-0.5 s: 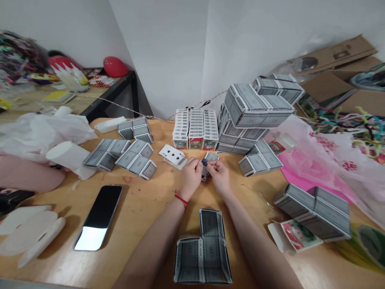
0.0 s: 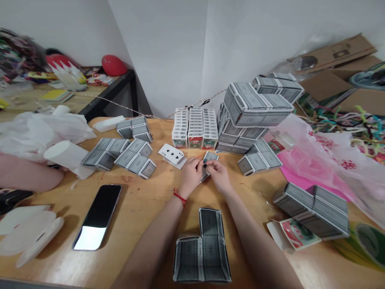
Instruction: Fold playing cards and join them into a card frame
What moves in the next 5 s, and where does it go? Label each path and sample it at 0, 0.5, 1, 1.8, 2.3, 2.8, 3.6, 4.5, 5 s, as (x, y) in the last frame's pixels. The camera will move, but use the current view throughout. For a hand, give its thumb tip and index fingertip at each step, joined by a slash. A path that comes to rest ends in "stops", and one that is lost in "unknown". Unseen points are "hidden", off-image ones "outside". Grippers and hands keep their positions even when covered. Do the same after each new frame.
playing card with grey patterned back: (205, 171) (202, 172) (201, 170) (206, 164) (206, 164) (207, 164) (207, 164) (208, 164) (205, 162)
right hand: (206, 167)/(206, 166) (205, 169)/(204, 166) (205, 168)/(202, 164) (214, 165)/(209, 162) stops

